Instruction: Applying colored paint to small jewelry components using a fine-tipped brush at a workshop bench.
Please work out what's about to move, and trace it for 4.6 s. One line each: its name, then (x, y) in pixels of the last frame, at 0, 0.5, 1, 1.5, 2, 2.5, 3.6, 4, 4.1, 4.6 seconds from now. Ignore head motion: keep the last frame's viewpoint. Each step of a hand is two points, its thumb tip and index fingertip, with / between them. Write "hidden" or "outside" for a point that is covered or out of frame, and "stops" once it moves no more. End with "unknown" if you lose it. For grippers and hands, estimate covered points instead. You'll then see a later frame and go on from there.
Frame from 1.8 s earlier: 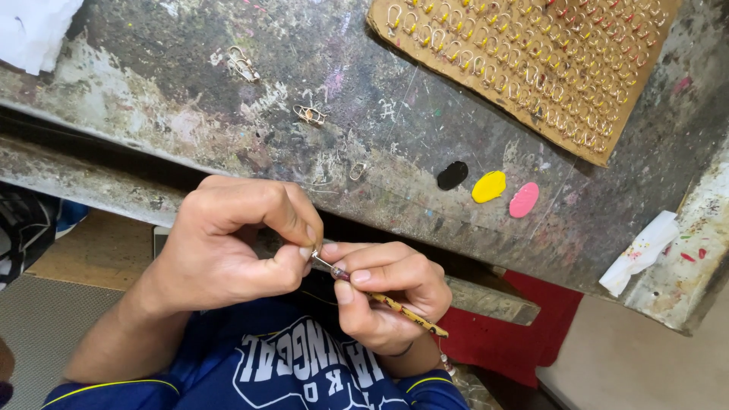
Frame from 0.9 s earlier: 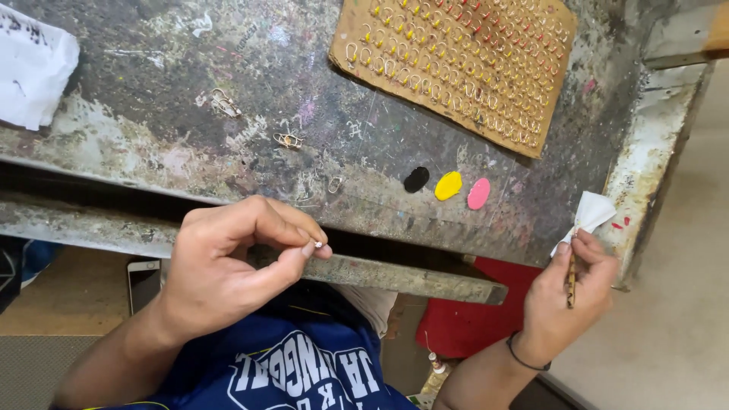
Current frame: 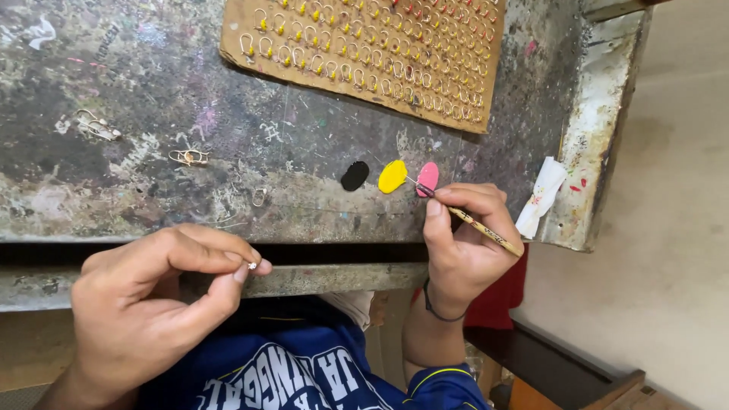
fine-tipped paint brush: (467, 219) (466, 218) (357, 308) (333, 298) (330, 298) (331, 297) (329, 298) (329, 297) (328, 297) (466, 288)
left hand: (244, 264)/(230, 277) (246, 266)/(229, 281) (242, 276)/(222, 284) (243, 280)/(222, 285) (241, 280)/(222, 287) stops
right hand: (437, 197)/(441, 200) (439, 196)/(442, 200) (321, 293)/(339, 291) (293, 289)/(313, 288) (291, 288)/(312, 288) (291, 288)/(311, 288) (290, 289)/(310, 288) (289, 289)/(309, 287) (288, 289)/(308, 287) (445, 256)/(462, 259)

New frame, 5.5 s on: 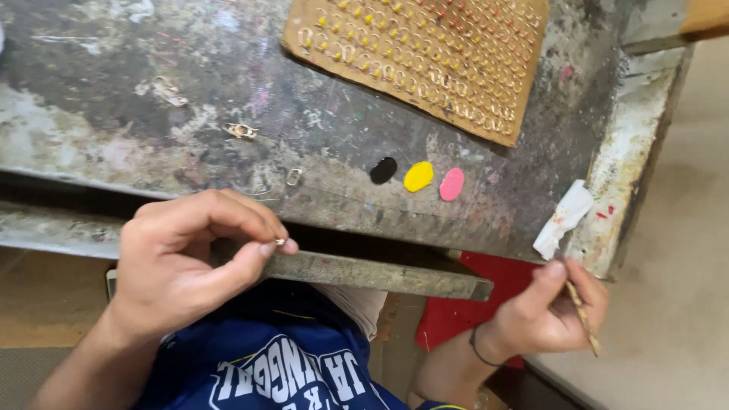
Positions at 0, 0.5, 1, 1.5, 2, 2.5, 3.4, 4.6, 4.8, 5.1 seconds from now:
fine-tipped paint brush: (578, 303) (509, 240) (504, 241) (514, 246) (384, 287) (375, 281) stops
small metal jewelry piece: (280, 241) (283, 243) (282, 247) (290, 244) (313, 242) stops
left hand: (275, 242)/(266, 246) (285, 250)/(268, 251) (281, 251)/(265, 255) (286, 247)/(274, 251) (304, 245)/(297, 249) stops
right hand: (561, 264)/(565, 262) (486, 217)/(489, 221) (480, 218)/(483, 223) (496, 232)/(502, 232) (346, 269)/(367, 272) (342, 265)/(358, 267) stops

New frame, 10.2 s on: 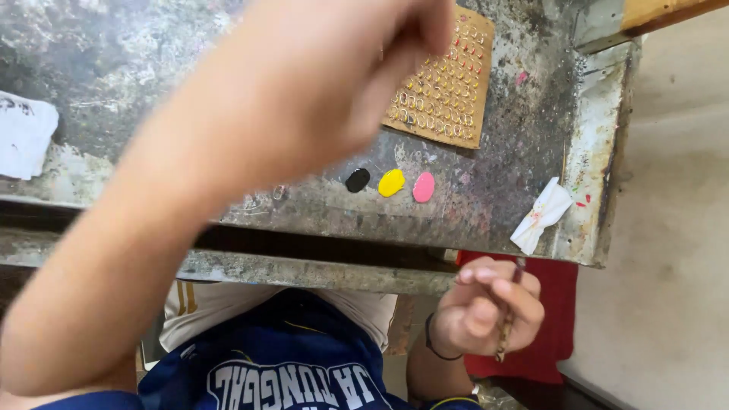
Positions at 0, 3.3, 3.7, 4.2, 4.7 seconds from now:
fine-tipped paint brush: (509, 310) (429, 298) (450, 299) (426, 238) (415, 212)
left hand: (406, 52)/(422, 57) (283, 56)/(280, 54) (275, 204)/(268, 192) (267, 231)/(271, 231) (268, 266)/(282, 266)
right hand: (486, 304)/(499, 288) (419, 302)/(401, 273) (436, 295)/(437, 279) (410, 222)/(413, 222) (394, 200)/(397, 201)

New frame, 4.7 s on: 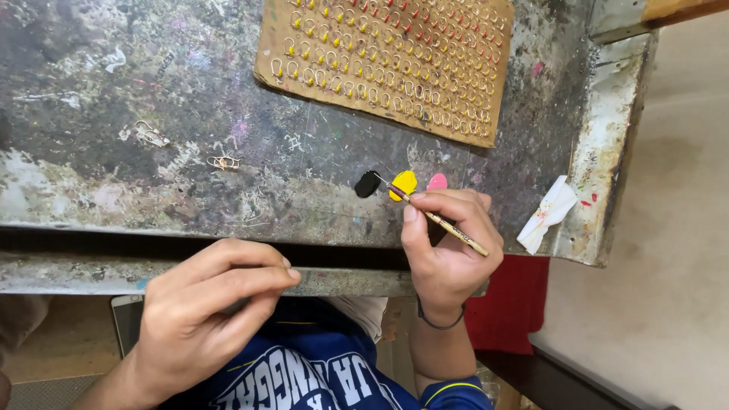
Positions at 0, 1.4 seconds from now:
fine-tipped paint brush: (435, 218) (349, 311)
left hand: (279, 282)/(295, 282) (260, 278)/(256, 290)
right hand: (412, 204)/(416, 206) (306, 302)/(326, 300)

